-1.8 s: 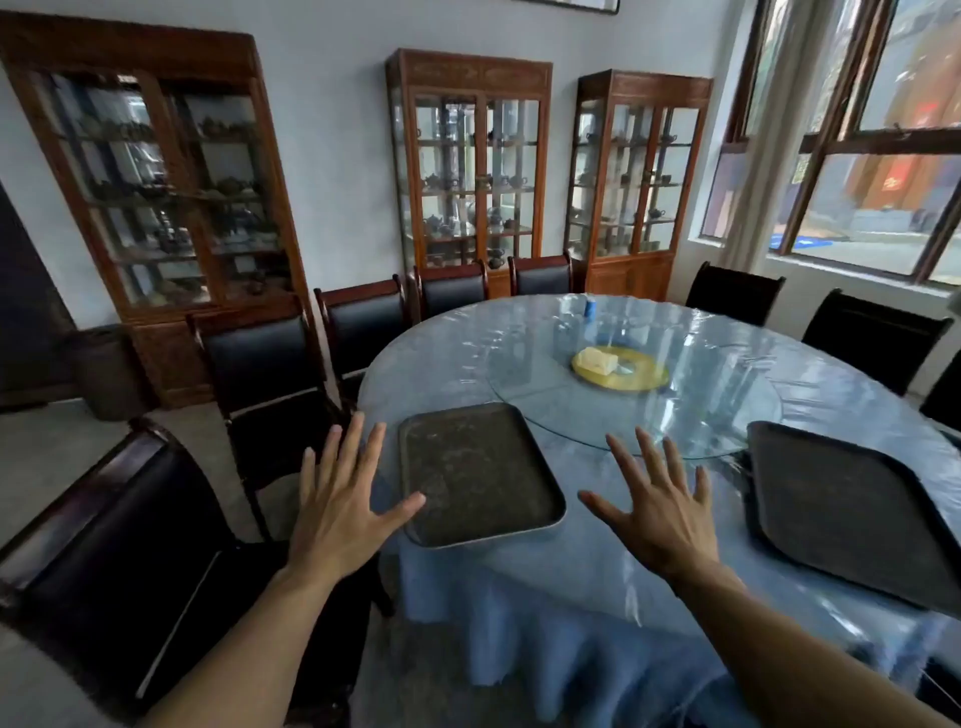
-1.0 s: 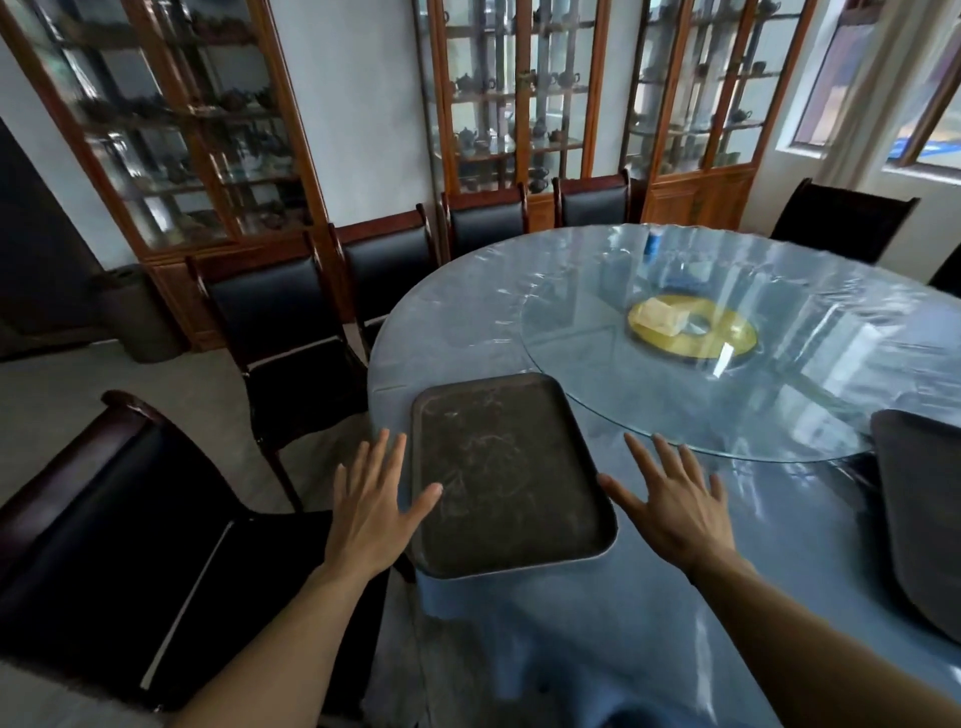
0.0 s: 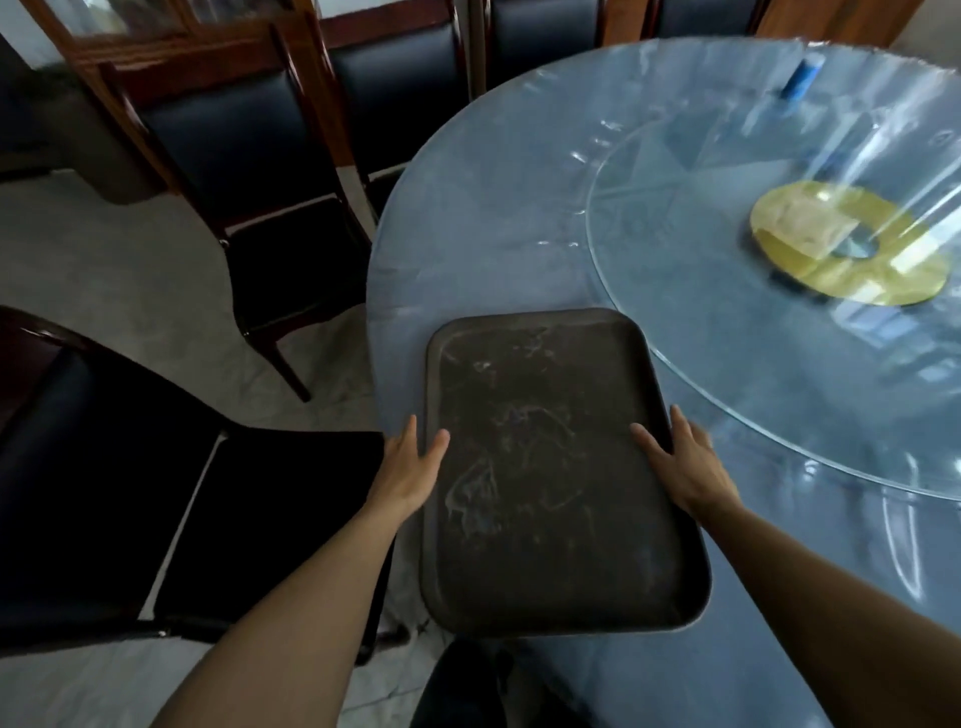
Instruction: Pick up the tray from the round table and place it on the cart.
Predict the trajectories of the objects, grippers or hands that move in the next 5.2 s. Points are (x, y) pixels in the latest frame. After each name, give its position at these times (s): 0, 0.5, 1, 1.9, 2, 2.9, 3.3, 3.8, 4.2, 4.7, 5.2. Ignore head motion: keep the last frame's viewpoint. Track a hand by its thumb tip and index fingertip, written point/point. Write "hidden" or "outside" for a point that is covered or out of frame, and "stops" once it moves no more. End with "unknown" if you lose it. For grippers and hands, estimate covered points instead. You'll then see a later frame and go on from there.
scuffed dark brown tray: (553, 458) (552, 456) (554, 451) (647, 425) (688, 445) outside hidden hidden hidden hidden hidden
left hand: (444, 427)/(408, 413) (444, 369)/(430, 413) (425, 358)/(437, 409) (566, 254)/(563, 318) (611, 257)/(606, 320) outside unknown
right hand: (633, 425)/(674, 405) (640, 382)/(660, 399) (682, 350)/(662, 394) (918, 390)/(827, 432) outside/(883, 464) unknown

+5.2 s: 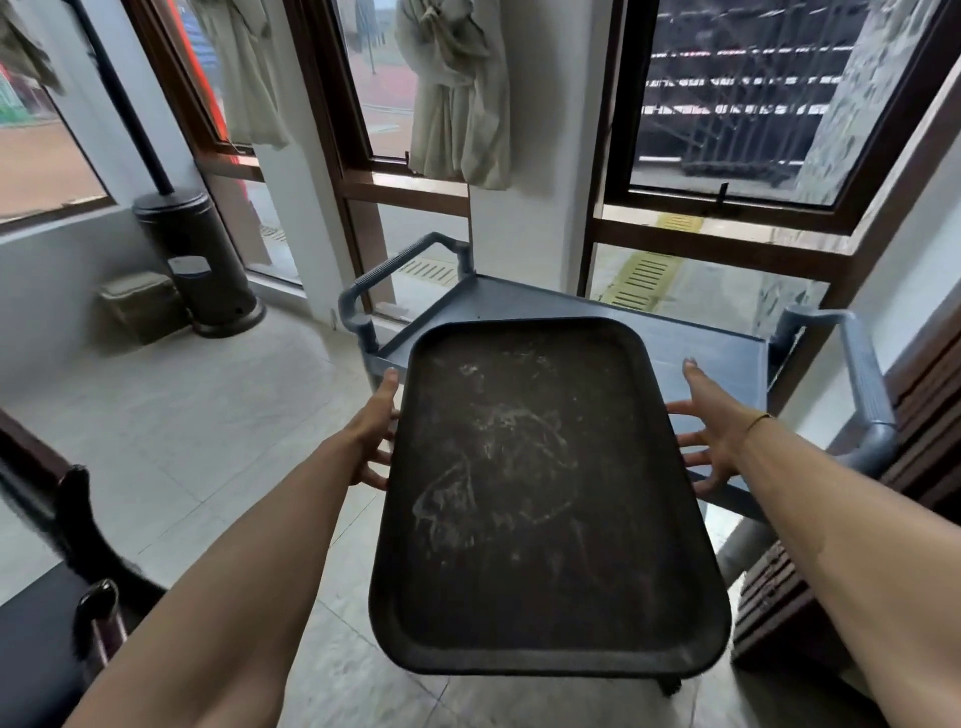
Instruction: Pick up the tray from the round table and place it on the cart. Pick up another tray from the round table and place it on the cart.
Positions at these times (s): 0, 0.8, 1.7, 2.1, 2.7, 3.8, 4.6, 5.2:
scuffed dark brown tray: (538, 476) (479, 359) (485, 344) (475, 353) (472, 371) (477, 377) (477, 377) hidden
left hand: (397, 369)/(410, 418) (384, 266)/(399, 311) (426, 257)/(429, 295) (427, 267)/(425, 302) (434, 284)/(428, 319) (423, 262)/(423, 266) (297, 261)/(272, 243) outside
right hand: (679, 357)/(652, 414) (578, 278)/(564, 317) (560, 275)/(551, 311) (547, 290)/(537, 322) (544, 314)/(529, 341) (501, 276)/(530, 281) (389, 237)/(403, 221) (113, 325)/(106, 296)

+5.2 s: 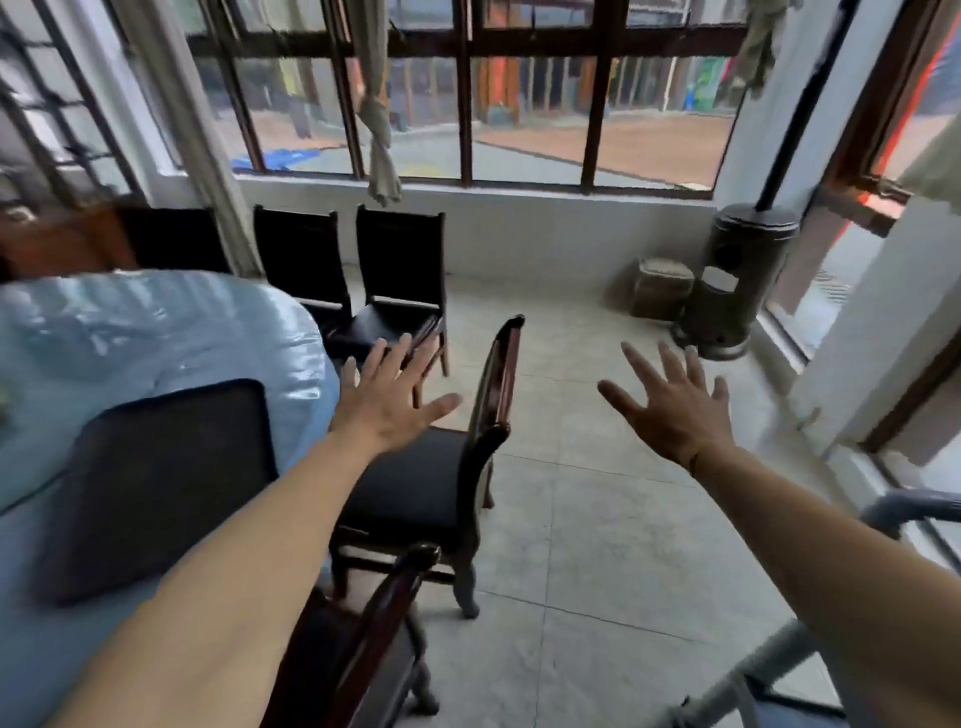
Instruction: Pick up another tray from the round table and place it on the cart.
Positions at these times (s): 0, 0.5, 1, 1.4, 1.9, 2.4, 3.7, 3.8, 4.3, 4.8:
plain dark brown tray: (165, 480) (165, 480) (165, 480) (165, 480) (165, 480) (183, 479) (125, 444) (125, 456) (104, 530) (180, 558)
left hand: (456, 396)/(429, 342) (58, 523)/(19, 470) outside (14, 525)/outside (85, 475)/(34, 482) (78, 455)/(58, 492) outside outside outside outside/(1, 569)
right hand: (606, 384)/(629, 343) (246, 442)/(285, 388) (144, 465)/(183, 413) (168, 436)/(205, 402) (217, 415)/(253, 401) (228, 408)/(255, 425) (198, 331)/(215, 382) (198, 331)/(220, 384) (227, 350)/(238, 417) (341, 356)/(337, 427)

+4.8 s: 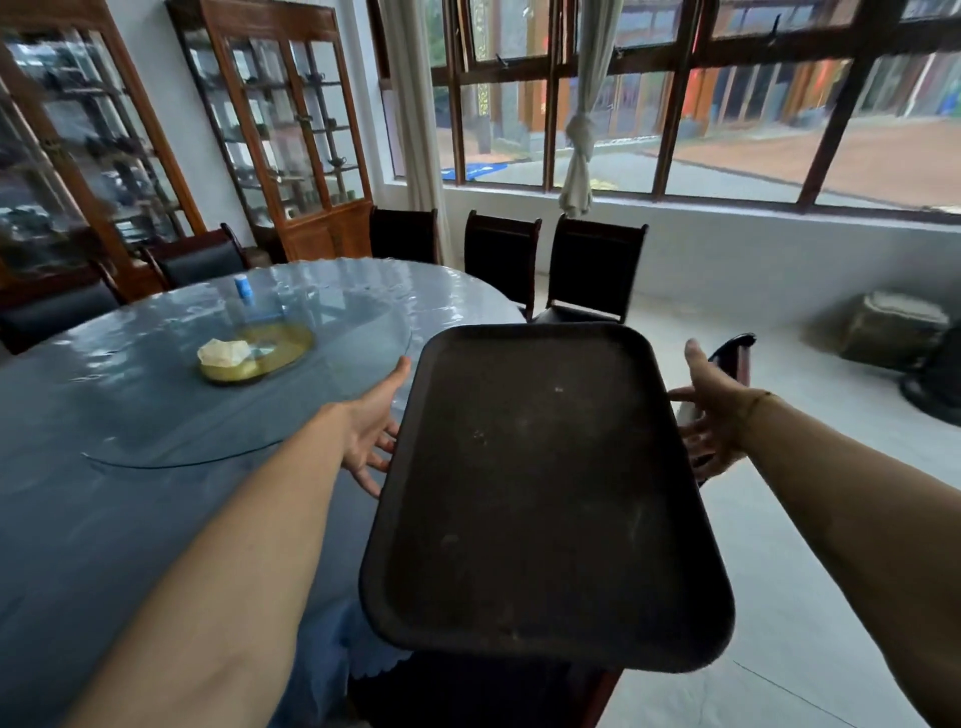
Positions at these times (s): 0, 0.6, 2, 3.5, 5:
plain dark brown tray: (541, 477) (790, 545) hidden hidden hidden
left hand: (414, 358)/(416, 452) (652, 363)/(622, 466) unknown
right hand: (689, 339)/(657, 402) outside unknown

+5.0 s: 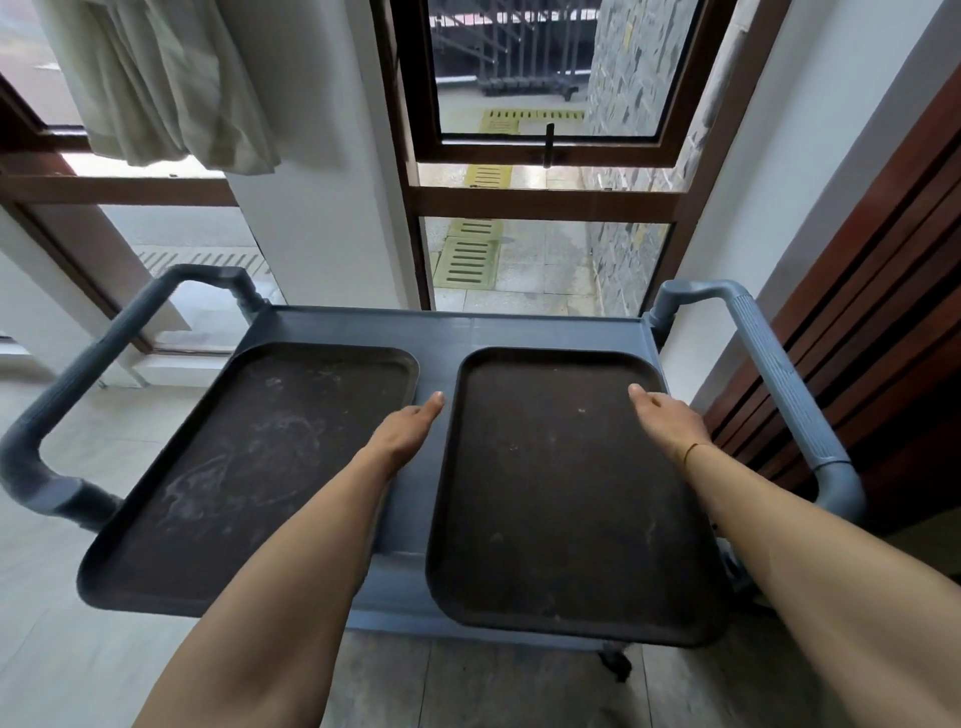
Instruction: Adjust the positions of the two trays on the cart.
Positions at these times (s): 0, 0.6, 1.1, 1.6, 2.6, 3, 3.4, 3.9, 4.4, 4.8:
scuffed dark brown tray: (263, 462) (263, 462) (263, 462) (263, 462) (263, 462) (265, 467) (276, 442) (300, 394) stops
left hand: (439, 392)/(425, 412) (281, 440)/(238, 410) (156, 606)/(67, 579) (14, 703)/outside (184, 612)/(197, 527) (187, 622)/(212, 530) (205, 582)/(229, 514) (241, 504)/(258, 461) (214, 531)/(243, 475) (204, 546)/(228, 486)
right hand: (635, 383)/(636, 406) (465, 381)/(482, 350) (367, 455)/(376, 402) (252, 534)/(271, 469) (205, 625)/(269, 542) (216, 620)/(271, 541) (228, 583)/(277, 515) (265, 501)/(294, 462) (248, 548)/(289, 485) (273, 554)/(287, 490)

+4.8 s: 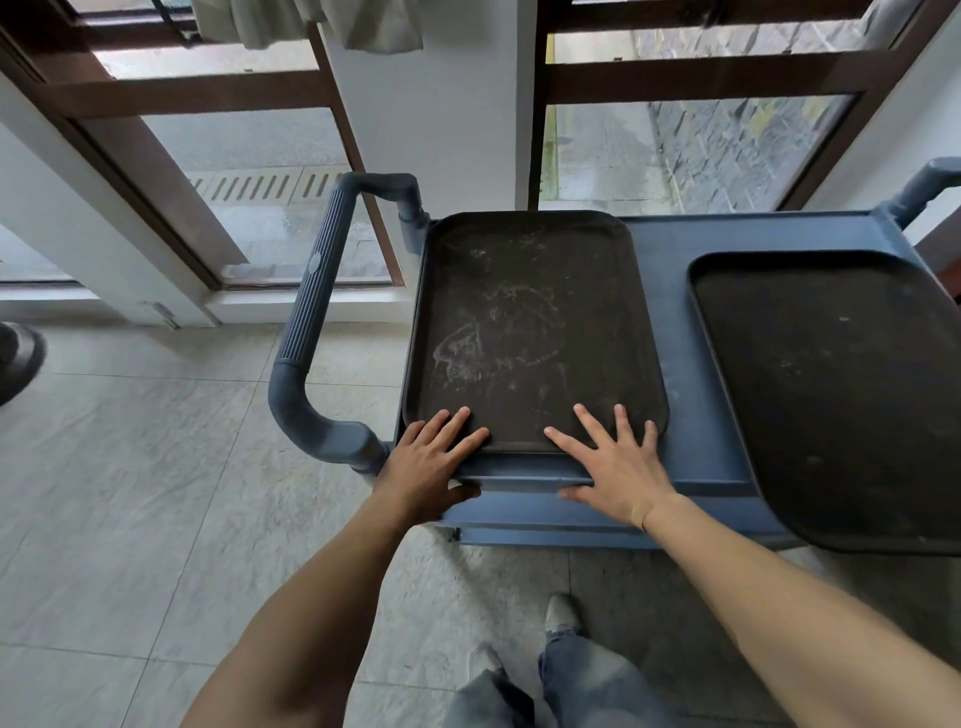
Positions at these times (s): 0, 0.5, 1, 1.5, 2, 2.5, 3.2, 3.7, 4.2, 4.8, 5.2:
scuffed dark brown tray: (532, 323) (534, 339) (533, 343) stops
plain dark brown tray: (841, 390) (841, 390) (841, 390) (841, 390) (841, 390) (841, 390) (846, 389) (828, 363) (805, 320) stops
left hand: (479, 484)/(484, 421) (463, 521)/(482, 446) (460, 540)/(477, 456) (490, 537)/(481, 458) (606, 501)/(578, 411) (864, 518)/(803, 413) (913, 575)/(872, 472) (843, 509)/(883, 447) (811, 452)/(848, 397) (894, 500)/(843, 413) (858, 499)/(851, 428)
right hand: (557, 488)/(551, 423) (568, 484)/(550, 442) (556, 529)/(549, 452) (554, 523)/(561, 457) (671, 481)/(678, 416) (939, 487)/(922, 419) outside/(921, 480) (944, 516)/(913, 444) (900, 450)/(877, 390) (935, 519)/(886, 418) (923, 504)/(890, 429)

